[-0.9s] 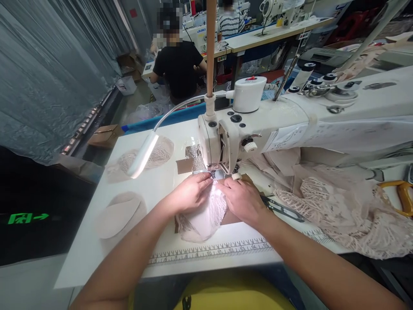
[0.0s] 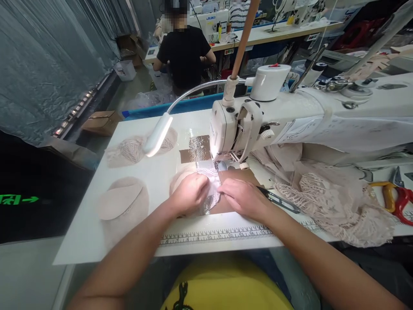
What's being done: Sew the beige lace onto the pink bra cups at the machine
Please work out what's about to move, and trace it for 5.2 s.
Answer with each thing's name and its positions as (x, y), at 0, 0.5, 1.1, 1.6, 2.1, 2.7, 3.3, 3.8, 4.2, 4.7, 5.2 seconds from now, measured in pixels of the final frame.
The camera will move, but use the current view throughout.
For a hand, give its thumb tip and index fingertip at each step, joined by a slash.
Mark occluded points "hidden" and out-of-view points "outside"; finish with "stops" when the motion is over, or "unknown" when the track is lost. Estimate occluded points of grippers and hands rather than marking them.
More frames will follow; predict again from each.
pink bra cup with beige lace: (195, 189) (196, 189) (196, 188) (196, 188) (196, 189) (196, 181) (192, 168) (190, 166) (191, 170) (196, 189) (198, 191)
left hand: (208, 186)/(207, 191) (207, 190)/(206, 194) (216, 199)/(222, 196) (213, 190)/(220, 182) (210, 188)/(216, 182) (205, 180)/(216, 169) (208, 177)/(217, 172) (205, 171)/(215, 166) (204, 173)/(210, 167) (211, 178)/(216, 174) (211, 181)/(216, 175)
right hand: (228, 192)/(219, 194) (232, 202)/(222, 200) (235, 203)/(223, 200) (238, 196)/(224, 195) (238, 197)/(225, 197) (232, 187)/(226, 190) (230, 179)/(217, 173) (230, 178)/(217, 173) (228, 177)/(217, 173) (228, 179)/(218, 178) (228, 179)/(218, 178)

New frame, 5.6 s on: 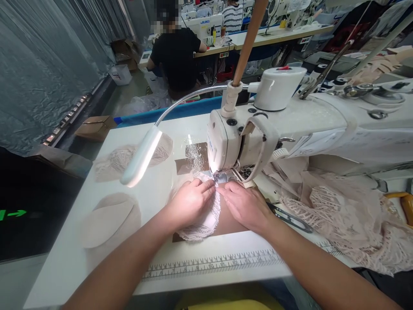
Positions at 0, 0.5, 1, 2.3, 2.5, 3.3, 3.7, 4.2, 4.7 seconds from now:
pink bra cup with beige lace: (197, 208) (197, 198) (195, 187) (192, 185) (192, 184) (189, 185) (188, 182) (187, 182) (185, 178)

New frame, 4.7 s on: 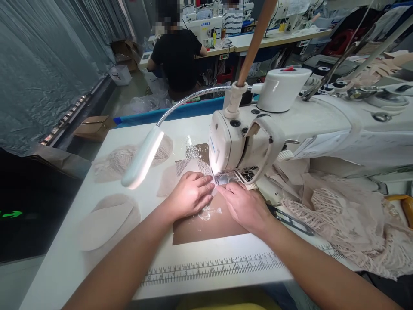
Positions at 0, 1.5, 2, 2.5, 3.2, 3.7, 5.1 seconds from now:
pink bra cup with beige lace: (186, 179) (169, 175) stops
pink bra cup with beige lace: (109, 224) (109, 224) (109, 236) (201, 259) (212, 219) (207, 224) (210, 222)
small pile of beige lace cups: (130, 159) (120, 156) (124, 153) stops
left hand: (213, 196)/(217, 187) (155, 155)/(146, 147) (106, 217)/(98, 209) (197, 260)/(194, 244) (204, 198)/(205, 190) (212, 202)/(210, 191) (215, 204)/(217, 190)

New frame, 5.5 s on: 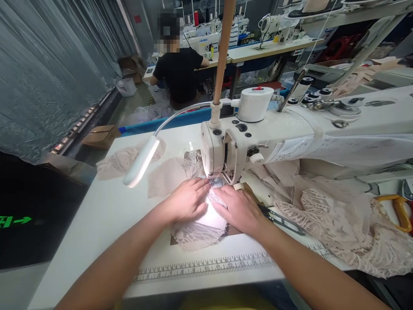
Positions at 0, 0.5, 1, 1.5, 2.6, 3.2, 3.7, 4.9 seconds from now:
pink bra cup with beige lace: (201, 219) (196, 212) (194, 207) (193, 204) (195, 203) (193, 202) (191, 203) (195, 204)
left hand: (207, 204)/(213, 185) (205, 204)/(213, 197) (202, 200)/(211, 192) (206, 203)/(216, 195) (195, 197)/(196, 196) (190, 197)/(185, 190) (207, 201)/(213, 197) (203, 200)/(213, 189)
right hand: (217, 201)/(214, 192) (229, 196)/(217, 194) (226, 198)/(213, 195) (229, 195)/(217, 193) (214, 215)/(211, 213) (213, 214)/(210, 211) (214, 213)/(212, 211) (223, 194)/(214, 191)

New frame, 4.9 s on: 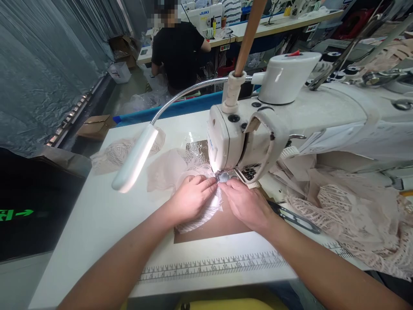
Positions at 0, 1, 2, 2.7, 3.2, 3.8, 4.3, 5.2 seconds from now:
pink bra cup with beige lace: (199, 200) (196, 189) (198, 188) (197, 186) (196, 183) (193, 177) (193, 179) (199, 191)
left hand: (208, 196)/(218, 184) (210, 194)/(215, 180) (214, 199)/(218, 183) (214, 199)/(217, 183) (213, 198)/(219, 185) (206, 190)/(217, 181) (209, 195)/(209, 181) (216, 199)/(221, 187)
right hand: (229, 190)/(219, 186) (230, 192)/(218, 186) (231, 191)/(220, 189) (233, 203)/(221, 203) (233, 203)/(223, 203) (233, 192)/(220, 187) (233, 191)/(221, 185) (232, 194)/(219, 188)

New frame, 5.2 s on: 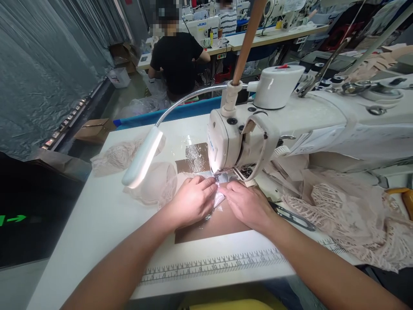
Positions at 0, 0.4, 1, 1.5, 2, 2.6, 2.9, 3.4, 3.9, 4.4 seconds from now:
pink bra cup with beige lace: (199, 191) (198, 190) (188, 191) (194, 194) (197, 193) (197, 186) (195, 183) (190, 174) (184, 172) (206, 227)
left hand: (216, 199)/(220, 188) (200, 220)/(217, 204) (200, 187)/(189, 197) (201, 210)/(199, 211) (215, 207)/(219, 198) (214, 201)/(219, 190) (209, 198)/(218, 187) (201, 189)/(211, 179) (204, 190)/(205, 172) (212, 264)/(225, 254)
right hand: (231, 194)/(218, 189) (231, 192)/(219, 188) (210, 208)/(211, 188) (228, 222)/(221, 219) (233, 220)/(226, 215) (230, 212)/(225, 210) (231, 209)/(223, 206) (226, 194)/(217, 189) (257, 205)/(247, 191) (282, 211)/(268, 196)

